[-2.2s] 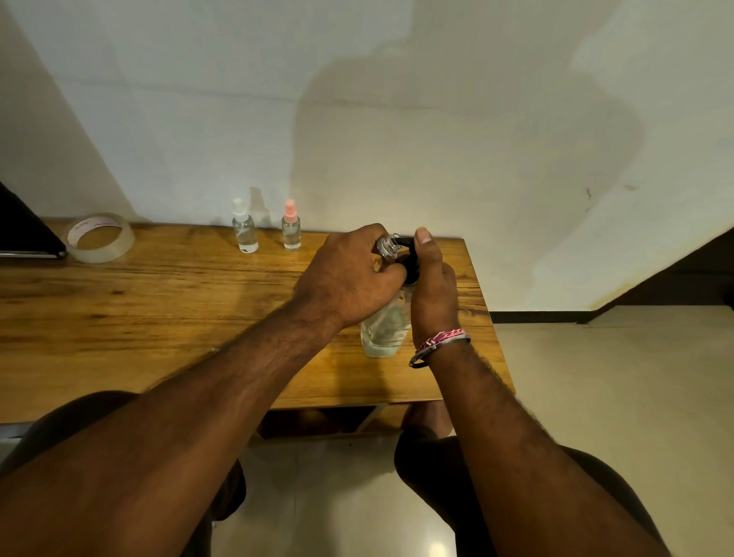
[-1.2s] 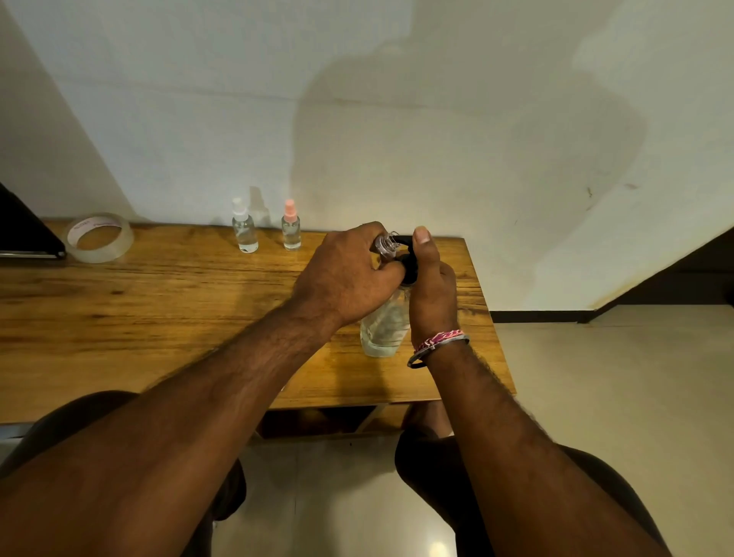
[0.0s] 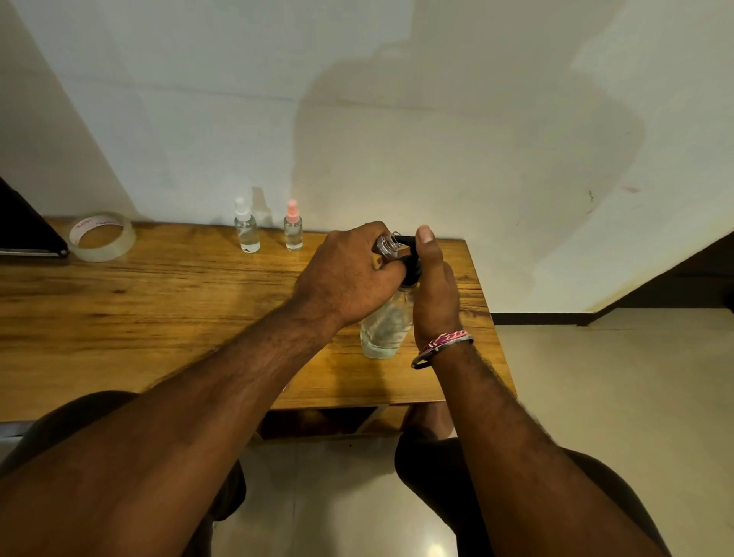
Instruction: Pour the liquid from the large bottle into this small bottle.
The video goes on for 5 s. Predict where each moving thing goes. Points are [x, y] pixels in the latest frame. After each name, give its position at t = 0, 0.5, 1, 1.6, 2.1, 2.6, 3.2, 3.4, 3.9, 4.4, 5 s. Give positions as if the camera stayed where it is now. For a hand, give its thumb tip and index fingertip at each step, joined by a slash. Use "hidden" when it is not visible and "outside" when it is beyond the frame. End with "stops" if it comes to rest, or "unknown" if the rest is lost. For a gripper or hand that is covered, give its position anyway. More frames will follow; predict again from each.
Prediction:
right hand: [419, 225]/[383, 244] [417, 234]/[386, 252] [416, 226]/[382, 248] [416, 229]/[381, 239] [415, 235]/[390, 252] [420, 230]/[380, 243] [415, 236]/[384, 250] [415, 236]/[387, 253] [420, 231]/[382, 240] [417, 235]/[382, 243] [413, 239]/[384, 254]

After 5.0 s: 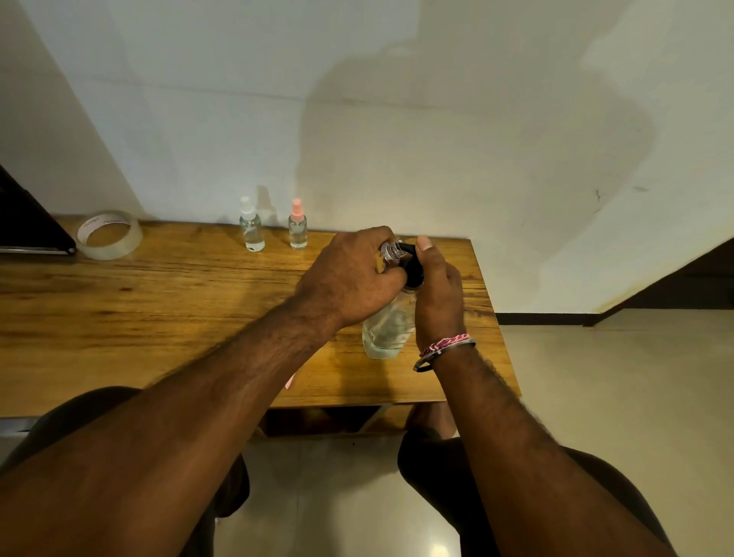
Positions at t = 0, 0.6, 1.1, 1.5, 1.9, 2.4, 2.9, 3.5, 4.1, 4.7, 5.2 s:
right hand: [417, 238]/[388, 253] [427, 232]/[388, 238] [422, 240]/[387, 248] [420, 243]/[389, 254] [424, 224]/[384, 239] [422, 236]/[385, 245] [416, 243]/[397, 259] [420, 227]/[380, 239] [419, 238]/[384, 245] [418, 232]/[380, 242] [415, 229]/[380, 240]

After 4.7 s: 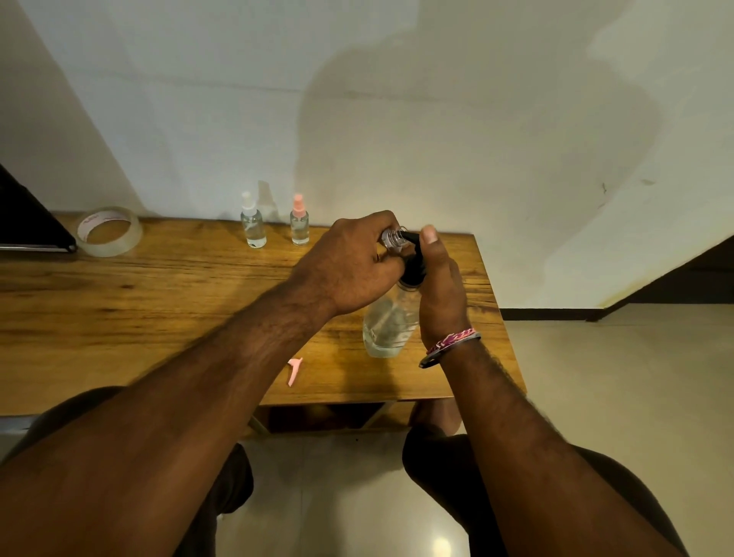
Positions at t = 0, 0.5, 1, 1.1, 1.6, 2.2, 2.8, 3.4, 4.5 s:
right hand: [423, 227]/[384, 237] [421, 224]/[384, 236] [418, 234]/[390, 257] [422, 240]/[405, 258] [428, 223]/[388, 235] [423, 231]/[389, 240] [420, 229]/[389, 246] [423, 229]/[383, 237] [423, 227]/[388, 237]

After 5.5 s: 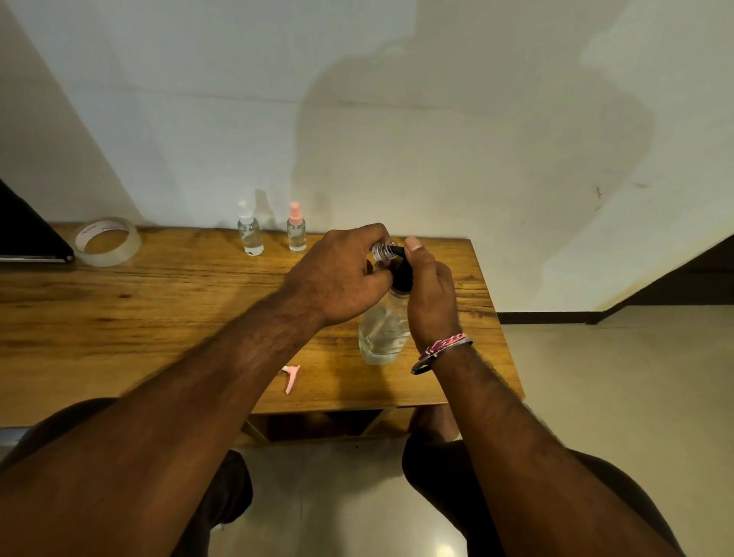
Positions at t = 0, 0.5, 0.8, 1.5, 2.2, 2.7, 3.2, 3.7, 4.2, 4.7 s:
right hand: [410, 241]/[383, 262] [416, 232]/[379, 240] [416, 238]/[380, 250] [411, 231]/[376, 245] [412, 233]/[376, 246] [411, 241]/[377, 253] [418, 230]/[375, 239] [408, 236]/[375, 249] [409, 238]/[374, 251] [413, 230]/[373, 240]

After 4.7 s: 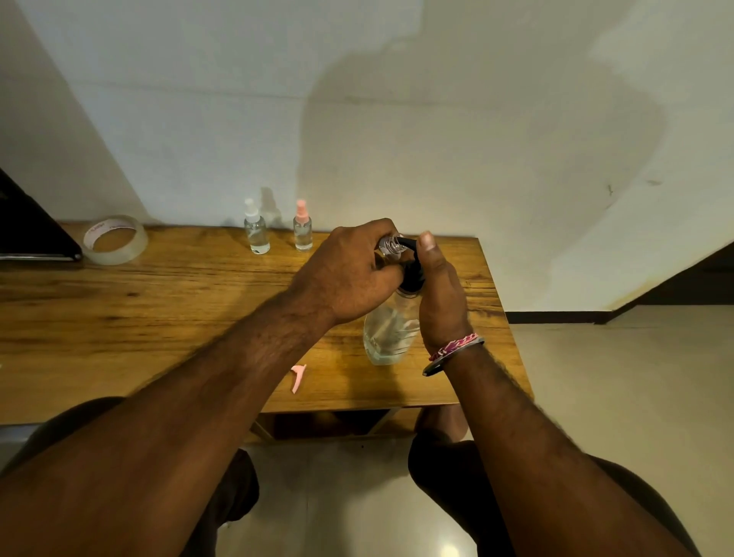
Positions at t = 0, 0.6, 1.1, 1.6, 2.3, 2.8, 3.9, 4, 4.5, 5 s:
right hand: [423, 228]/[381, 238] [418, 245]/[397, 263] [420, 226]/[383, 242] [420, 234]/[384, 245] [416, 234]/[385, 250] [424, 236]/[383, 239] [431, 235]/[388, 241] [426, 229]/[386, 243] [423, 240]/[383, 249] [419, 242]/[389, 253]

